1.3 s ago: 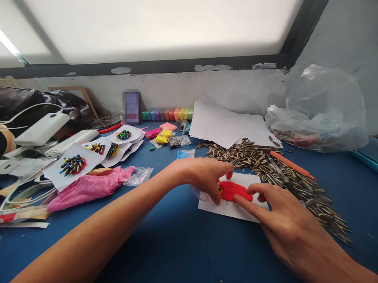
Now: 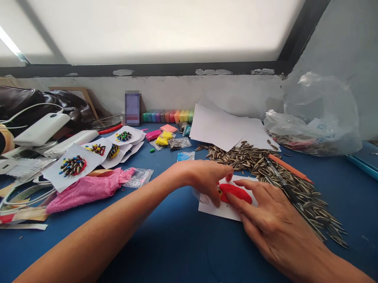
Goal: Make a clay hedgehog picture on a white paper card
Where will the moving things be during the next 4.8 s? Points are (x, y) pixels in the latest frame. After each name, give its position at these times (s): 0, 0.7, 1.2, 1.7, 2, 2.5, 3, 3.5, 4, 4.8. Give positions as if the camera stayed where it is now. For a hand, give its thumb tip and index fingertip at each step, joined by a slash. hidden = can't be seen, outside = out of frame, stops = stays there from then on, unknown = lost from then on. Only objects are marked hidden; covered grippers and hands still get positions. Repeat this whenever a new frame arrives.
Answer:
small clear bag of red clay: (198, 194) (198, 194) (197, 194) (197, 194) (203, 168) (213, 161) (222, 162) (235, 163) (240, 162) (241, 164)
left hand: (220, 207)/(230, 183) (220, 207)/(229, 183) (220, 207)/(229, 183) (221, 207)/(230, 183) (230, 174)/(225, 166) (219, 152)/(220, 152) (226, 154)/(223, 152) (239, 157)/(235, 153) (242, 158)/(237, 156) (249, 166)/(243, 159)
right hand: (245, 208)/(224, 190) (244, 204)/(231, 189) (245, 207)/(231, 192) (246, 208)/(231, 191) (265, 192)/(265, 197) (261, 191)/(254, 193) (269, 181)/(262, 180) (245, 161)/(245, 168) (252, 164)/(247, 168) (251, 162)/(253, 171)

